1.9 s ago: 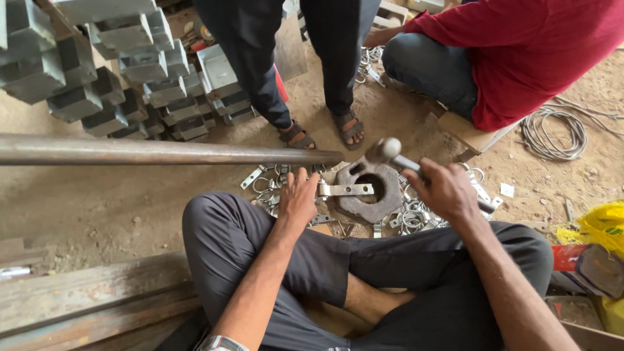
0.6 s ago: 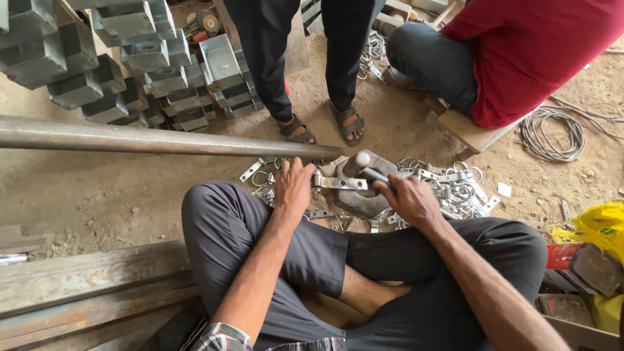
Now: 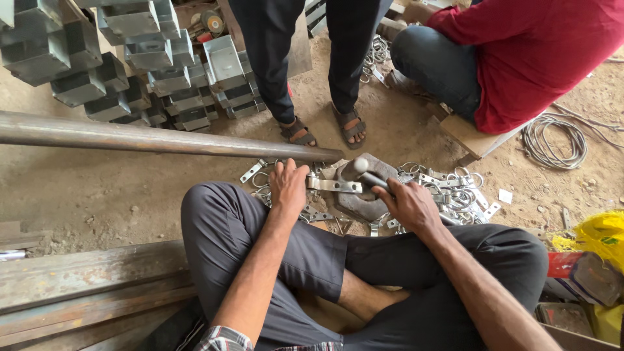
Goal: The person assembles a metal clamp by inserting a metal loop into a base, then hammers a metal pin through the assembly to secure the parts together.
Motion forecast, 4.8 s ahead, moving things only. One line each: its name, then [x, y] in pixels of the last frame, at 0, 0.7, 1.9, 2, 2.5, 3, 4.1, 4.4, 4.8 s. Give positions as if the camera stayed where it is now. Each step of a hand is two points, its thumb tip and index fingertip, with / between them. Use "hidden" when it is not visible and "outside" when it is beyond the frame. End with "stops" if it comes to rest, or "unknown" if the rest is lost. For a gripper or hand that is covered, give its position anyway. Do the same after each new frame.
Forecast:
ball-peen hammer with metal handle: [380, 183] [378, 191] [375, 197] [375, 195] [381, 186] [377, 199] [378, 200] [380, 190] [377, 190]
right hand: [377, 190]/[387, 193] [375, 202]/[389, 202] [375, 206]/[384, 203] [376, 203]/[383, 200] [380, 195]/[392, 198] [376, 207]/[387, 201] [377, 208]/[390, 204] [380, 197]/[398, 198] [377, 197]/[388, 198]

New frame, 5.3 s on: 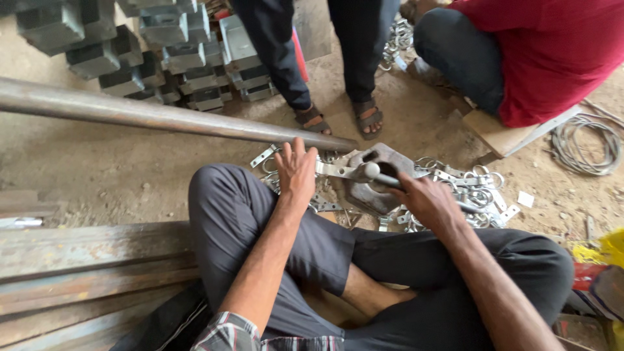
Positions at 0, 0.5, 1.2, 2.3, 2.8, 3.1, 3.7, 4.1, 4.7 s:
ball-peen hammer with metal handle: [391, 181] [423, 156] [410, 162] [405, 166] [396, 172] [391, 179] stops
silver two-hole metal clamp with loop: [333, 171] [344, 167] [346, 168] [354, 175] stops
left hand: [306, 162]/[309, 158] [314, 170]/[321, 161] [315, 175]/[321, 159] [318, 177]/[327, 163] [318, 178]/[326, 161] [319, 170]/[329, 162] [323, 176]/[331, 164] stops
right hand: [390, 190]/[400, 186] [414, 162]/[431, 174] [404, 168]/[422, 174] [398, 175]/[409, 176] [393, 179]/[408, 182] [390, 184]/[400, 181] [391, 184]/[398, 177] [394, 182]/[405, 182] [391, 186]/[404, 184]

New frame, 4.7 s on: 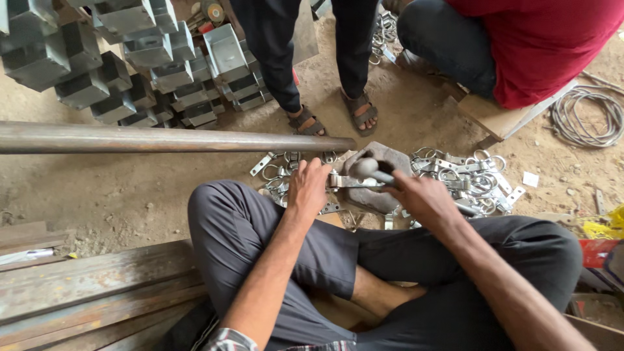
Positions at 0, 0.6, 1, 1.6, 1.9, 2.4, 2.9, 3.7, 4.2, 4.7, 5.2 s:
ball-peen hammer with metal handle: [386, 178] [407, 162] [405, 161] [404, 162] [405, 162] [405, 163] [406, 169] [383, 187] [375, 189] [376, 192] [373, 200]
silver two-hole metal clamp with loop: [348, 181] [348, 193] [351, 189] [352, 191] [352, 192] [348, 187] [347, 185] [338, 183] [337, 186] stops
left hand: [315, 183]/[325, 171] [317, 204]/[322, 193] [323, 201]/[330, 192] [321, 201]/[323, 191] [318, 201]/[321, 180] [318, 194]/[322, 170] [314, 189]/[323, 170] [312, 189]/[319, 172] [312, 188]/[320, 175] [319, 197]/[325, 173] [326, 202]/[322, 179]
right hand: [383, 188]/[396, 185] [405, 171]/[424, 176] [403, 171]/[420, 179] [401, 172]/[418, 181] [401, 171]/[418, 180] [401, 169]/[415, 181] [397, 174]/[407, 172] [383, 193]/[397, 192] [381, 199]/[372, 175] [376, 200]/[375, 180] [368, 209]/[377, 197]

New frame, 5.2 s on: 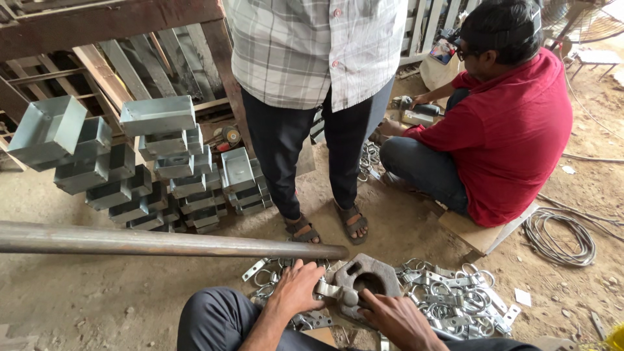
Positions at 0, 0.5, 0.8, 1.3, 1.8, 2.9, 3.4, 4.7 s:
ball-peen hammer with metal handle: [367, 304] [371, 297] [369, 296] [369, 297] [375, 297] [383, 291] [386, 282] [392, 286]
silver two-hole metal clamp with loop: [331, 291] [332, 293] [332, 292] [331, 289] [333, 288] [330, 272] [328, 271] hidden
left hand: [319, 305]/[316, 279] [319, 306]/[323, 277] [320, 305]/[321, 277] [319, 301]/[321, 274] [319, 298]/[321, 273] [309, 278]/[314, 260] [308, 280]/[315, 258] [427, 257]/[426, 223]
right hand: [362, 313]/[371, 301] [364, 305]/[362, 287] [366, 304]/[367, 288] [364, 303]/[365, 292] [369, 304]/[373, 295] [378, 297]/[386, 291] [377, 289]/[388, 284] [367, 289]/[371, 277]

